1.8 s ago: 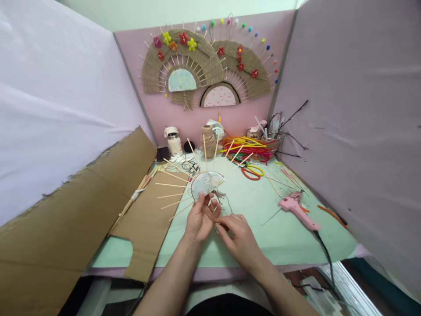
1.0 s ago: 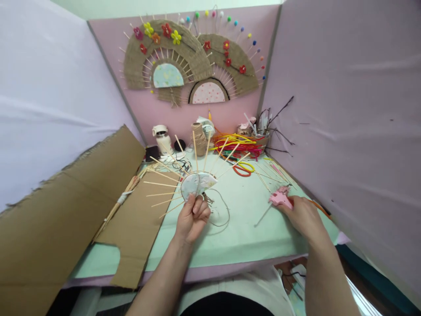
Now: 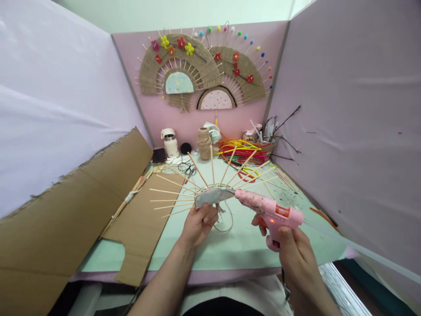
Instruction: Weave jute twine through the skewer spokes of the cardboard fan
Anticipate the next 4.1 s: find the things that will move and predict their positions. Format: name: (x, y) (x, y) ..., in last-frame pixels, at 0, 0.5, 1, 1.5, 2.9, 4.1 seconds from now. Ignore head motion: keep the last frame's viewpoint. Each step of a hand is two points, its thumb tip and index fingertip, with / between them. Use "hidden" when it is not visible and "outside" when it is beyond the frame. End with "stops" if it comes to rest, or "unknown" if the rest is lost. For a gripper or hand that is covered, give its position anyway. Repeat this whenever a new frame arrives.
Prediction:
right hand: (277, 220)/(256, 222) (277, 221)/(256, 223) (276, 221)/(256, 224) (277, 220)/(259, 227) (281, 217)/(263, 225) (276, 216)/(263, 226)

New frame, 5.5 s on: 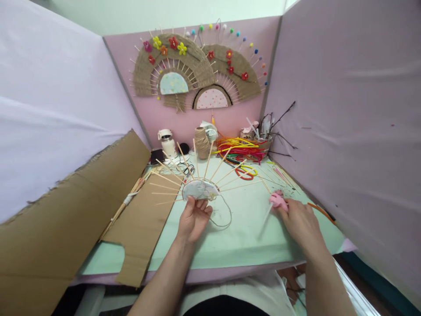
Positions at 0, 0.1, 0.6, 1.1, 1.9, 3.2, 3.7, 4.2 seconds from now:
jute twine strand: (222, 213) (222, 214) (211, 213) (228, 212) (230, 212) (228, 207) (226, 208) (222, 216)
left hand: (191, 192)/(195, 202) (192, 194)/(196, 197) (199, 199)/(200, 198) (196, 197)/(198, 196) (197, 196)/(199, 192) stops
right hand: (277, 204)/(280, 206) (280, 205)/(285, 201) (212, 213)/(219, 202) (232, 204)/(225, 197) (235, 200)/(229, 197) (229, 205)/(222, 198) (227, 205)/(222, 201) (227, 208)/(223, 209)

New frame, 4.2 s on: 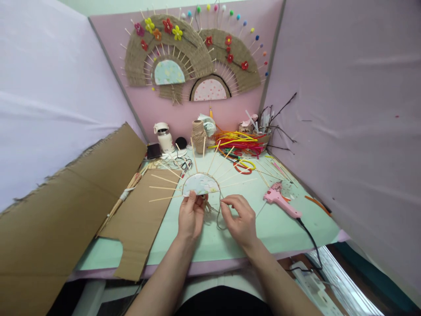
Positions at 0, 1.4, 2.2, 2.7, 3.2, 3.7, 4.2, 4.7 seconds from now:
cardboard fan with skewer spokes: (200, 184) (212, 193) (212, 191) (212, 191) (214, 192) (205, 185) stops
jute twine strand: (220, 211) (225, 211) (224, 208) (225, 209) (225, 209) (224, 211) (229, 205) (229, 206)
left hand: (194, 188)/(196, 188) (211, 200)/(207, 194) (208, 197)/(206, 193) (211, 198)/(208, 192) (211, 198)/(209, 194) (200, 191)/(201, 191) stops
right hand: (225, 203)/(222, 203) (226, 210)/(235, 192) (227, 209)/(235, 188) (225, 212)/(237, 188) (227, 211)/(234, 189) (237, 199)/(236, 195) (228, 196)/(227, 196) (230, 197)/(229, 197)

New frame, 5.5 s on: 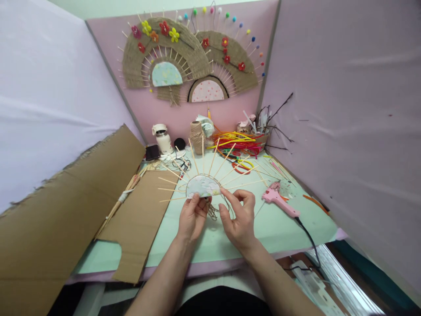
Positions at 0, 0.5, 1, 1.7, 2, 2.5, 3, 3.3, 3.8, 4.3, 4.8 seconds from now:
cardboard fan with skewer spokes: (203, 186) (204, 186) (206, 188) (211, 192) (214, 195) (212, 196) (213, 194) (213, 195) (202, 186) (201, 187) (204, 189)
jute twine strand: (227, 205) (227, 205) (227, 207) (223, 213) (225, 213) (225, 212) (224, 214) (224, 212) (224, 210) (215, 211) (218, 205)
left hand: (199, 192)/(200, 190) (199, 191)/(199, 188) (202, 194)/(202, 190) (209, 198)/(206, 195) (213, 202)/(210, 198) (215, 202)/(212, 198) (215, 202)/(213, 196) (212, 200)/(210, 196) (198, 190)/(198, 188) (197, 190)/(201, 189) (199, 190)/(203, 194)
right hand: (223, 205)/(222, 188) (225, 206)/(223, 192) (227, 206)/(228, 187) (231, 210)/(241, 191) (227, 211)/(237, 190) (226, 214)/(230, 195) (221, 216)/(220, 201) (222, 217)/(223, 205) (235, 199)/(227, 203) (218, 209)/(217, 206) (221, 204)/(220, 206)

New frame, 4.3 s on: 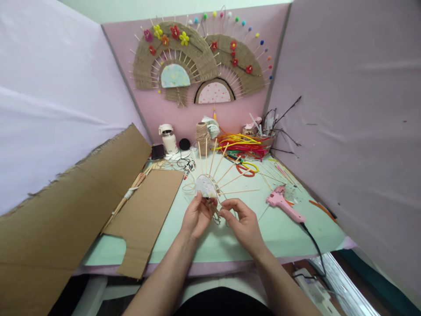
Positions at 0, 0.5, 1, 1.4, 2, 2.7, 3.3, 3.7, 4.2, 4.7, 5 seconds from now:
cardboard fan with skewer spokes: (206, 187) (209, 190) (211, 191) (207, 186) (201, 189) stops
pink hot glue gun: (284, 205) (284, 205) (284, 205) (284, 205) (282, 204) (265, 207) (243, 211) (247, 209) stops
jute twine strand: (219, 212) (222, 206) (224, 206) (224, 211) (225, 216) (224, 214) (226, 214) (230, 214) stops
left hand: (201, 190)/(205, 189) (204, 190)/(208, 194) (205, 191)/(210, 193) (201, 190)/(203, 193) (199, 191)/(197, 186) stops
right hand: (222, 209)/(222, 207) (226, 205)/(224, 207) (225, 201)/(222, 201) (250, 199)/(250, 192) (278, 210)/(288, 201) unknown

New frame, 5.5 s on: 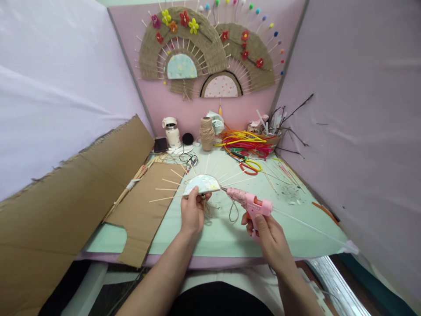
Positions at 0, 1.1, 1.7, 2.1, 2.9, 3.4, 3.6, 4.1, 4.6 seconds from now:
pink hot glue gun: (253, 205) (296, 197) (282, 203) (284, 209) stops
jute twine strand: (234, 212) (229, 204) (230, 204) (227, 203) (227, 204) (217, 207) stops
right hand: (255, 212)/(244, 220) (293, 206)/(284, 204) (275, 201)/(276, 190) (224, 196)/(225, 197) (220, 195)/(222, 199) (228, 197)/(225, 192) (227, 195)/(224, 190) (229, 195)/(225, 191) (230, 195)/(229, 191)

